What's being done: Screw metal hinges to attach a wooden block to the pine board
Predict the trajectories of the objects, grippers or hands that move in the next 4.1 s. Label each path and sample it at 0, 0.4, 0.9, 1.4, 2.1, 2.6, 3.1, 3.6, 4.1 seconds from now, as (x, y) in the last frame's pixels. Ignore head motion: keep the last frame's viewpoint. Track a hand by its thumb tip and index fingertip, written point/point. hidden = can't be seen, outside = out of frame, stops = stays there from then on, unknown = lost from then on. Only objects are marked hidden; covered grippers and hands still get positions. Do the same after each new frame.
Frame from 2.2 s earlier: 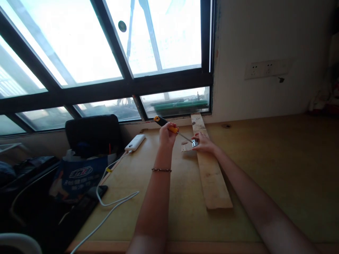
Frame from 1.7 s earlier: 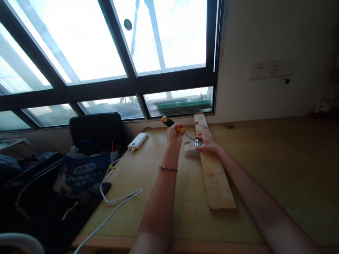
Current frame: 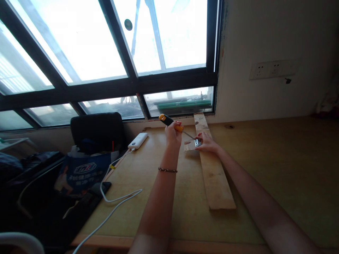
yellow and black screwdriver: (175, 126) (175, 125) (177, 126) (183, 126) (175, 124) (180, 125) (181, 125) (179, 125) (183, 125)
left hand: (179, 124)/(176, 123) (179, 124)/(176, 123) (182, 125)/(180, 124) (188, 126)/(186, 125) (180, 124)/(177, 122) (184, 125)/(182, 123) (185, 125)/(183, 124) (187, 120)/(183, 123) (191, 121)/(186, 124)

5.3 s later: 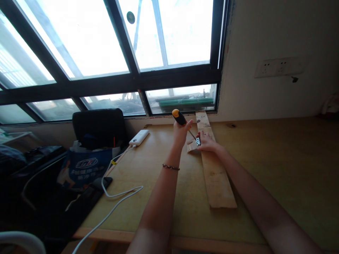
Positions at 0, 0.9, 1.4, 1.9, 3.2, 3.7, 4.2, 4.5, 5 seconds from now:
yellow and black screwdriver: (184, 123) (184, 122) (187, 123) (191, 122) (189, 123) (190, 124) (190, 131) (187, 127) (171, 117)
left hand: (193, 120)/(187, 123) (193, 120)/(187, 122) (196, 122)/(188, 125) (199, 127)/(189, 120) (198, 128)/(193, 125) (196, 130)/(193, 123) (196, 140)/(198, 132) (192, 131)/(190, 125) (178, 116)/(172, 113)

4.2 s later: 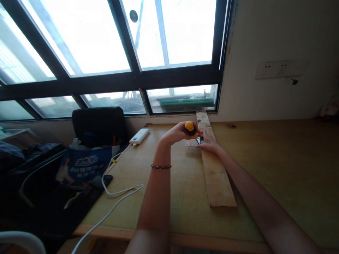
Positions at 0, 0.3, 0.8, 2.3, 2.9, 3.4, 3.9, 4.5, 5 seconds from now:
yellow and black screwdriver: (192, 130) (189, 126) (173, 116) (190, 122) (191, 122) (192, 123) (193, 124) (195, 123) (198, 125)
left hand: (198, 139)/(199, 131) (194, 130)/(192, 124) (180, 115)/(174, 112) (196, 122)/(190, 119) (197, 123)/(191, 119) (198, 125)/(192, 120) (201, 127)/(195, 122) (205, 126)/(194, 117) (204, 130)/(199, 119)
right hand: (196, 147)/(199, 135) (196, 147)/(199, 135) (197, 148)/(197, 136) (203, 143)/(204, 130) stops

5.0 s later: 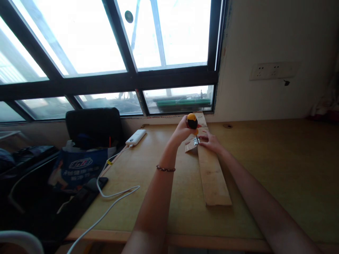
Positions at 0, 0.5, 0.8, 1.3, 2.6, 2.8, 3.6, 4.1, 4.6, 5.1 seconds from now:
yellow and black screwdriver: (193, 126) (187, 122) (188, 124) (189, 124) (190, 126) (188, 124) (210, 167) (232, 156) (255, 159) (257, 161)
left hand: (200, 131)/(195, 119) (191, 127)/(190, 119) (193, 127)/(191, 121) (196, 126)/(192, 120) (194, 132)/(198, 126) (192, 128)/(196, 124) (207, 173)/(216, 170) (191, 160)/(194, 156) (192, 162)/(196, 161) (192, 162)/(196, 161)
right hand: (199, 143)/(201, 130) (199, 143)/(201, 130) (199, 143)/(201, 130) (199, 143)/(201, 130) (199, 143)/(201, 130) (199, 143)/(200, 131) (212, 160)/(206, 161) (231, 150)/(229, 152) (255, 162)/(256, 158) (257, 165)/(256, 160)

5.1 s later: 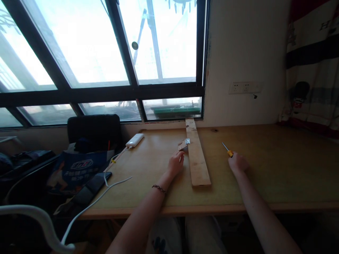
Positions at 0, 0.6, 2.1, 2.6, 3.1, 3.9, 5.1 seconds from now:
small wooden block with metal hinge: (183, 145) (183, 145) (183, 145) (183, 145) (183, 145) (182, 146) (180, 139)
right hand: (232, 158)/(232, 155) (230, 156)/(234, 155) (229, 156)/(235, 154) (228, 155)/(235, 153) (229, 153)/(234, 150) (191, 147)/(190, 142) (191, 147)/(191, 140)

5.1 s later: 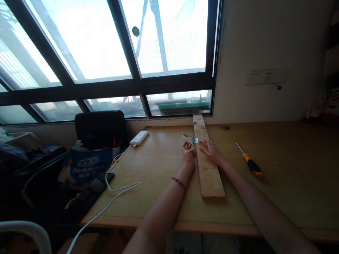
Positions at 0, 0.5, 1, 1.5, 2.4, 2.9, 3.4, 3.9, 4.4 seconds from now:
small wooden block with metal hinge: (188, 138) (199, 139) (202, 139) (202, 139) (202, 139) (203, 139) (201, 138) (188, 137) (187, 142)
left hand: (194, 151)/(188, 142) (198, 146)/(197, 142) (197, 146)/(190, 139) (197, 145)/(191, 139) (201, 152)/(202, 148) (198, 150)/(197, 142) (204, 151)/(201, 141) (196, 146)/(192, 141) (190, 148)/(190, 145)
right hand: (201, 149)/(201, 140) (216, 138)/(216, 136) (212, 140)/(209, 139) (210, 142)/(207, 139) (211, 142)/(210, 146) (213, 139)/(209, 142) (212, 138)/(205, 135) (213, 139)/(209, 138) (208, 148)/(207, 148)

